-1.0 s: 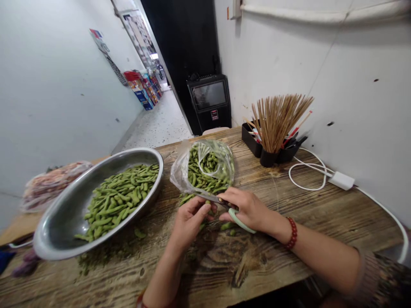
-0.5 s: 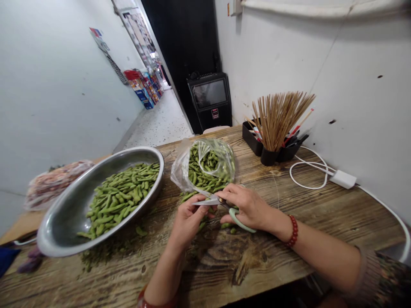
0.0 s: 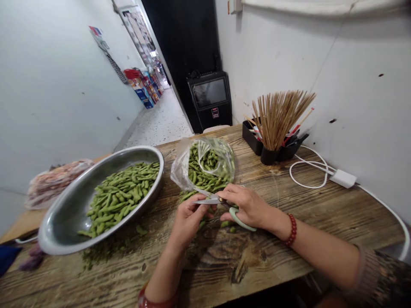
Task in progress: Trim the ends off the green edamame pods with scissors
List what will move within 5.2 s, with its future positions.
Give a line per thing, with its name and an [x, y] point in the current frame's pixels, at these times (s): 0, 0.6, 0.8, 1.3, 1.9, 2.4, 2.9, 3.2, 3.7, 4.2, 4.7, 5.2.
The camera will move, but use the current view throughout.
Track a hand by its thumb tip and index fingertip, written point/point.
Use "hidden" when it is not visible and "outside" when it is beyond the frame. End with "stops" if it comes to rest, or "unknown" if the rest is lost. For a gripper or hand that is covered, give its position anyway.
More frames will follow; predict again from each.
scissors with pale green handle: [223, 202] [225, 193] [227, 192] [225, 198] [225, 199] [226, 200] [230, 192] [230, 192] [228, 191] [224, 200] [225, 203] [229, 194]
green edamame pod: [207, 202] [203, 199] [201, 198] [198, 198] [201, 199] [201, 198] hidden hidden hidden hidden hidden hidden
left hand: [211, 204]/[214, 202] [207, 201]/[209, 199] [198, 195]/[199, 194] [203, 198]/[198, 197] [205, 199]/[201, 198] [195, 194]/[196, 190] [208, 205]/[212, 202] [205, 209]/[208, 206] [200, 199]/[200, 196] [206, 200]/[208, 201] [209, 204]/[212, 204] [203, 199]/[199, 198]
right hand: [223, 220]/[215, 198] [222, 210]/[219, 193] [222, 211]/[219, 187] [220, 221]/[215, 192] [220, 219]/[216, 198] [221, 218]/[217, 200] [223, 206]/[222, 187] [223, 206]/[221, 187] [223, 208]/[220, 190] [223, 222]/[216, 198] [223, 221]/[217, 203] [223, 209]/[220, 191]

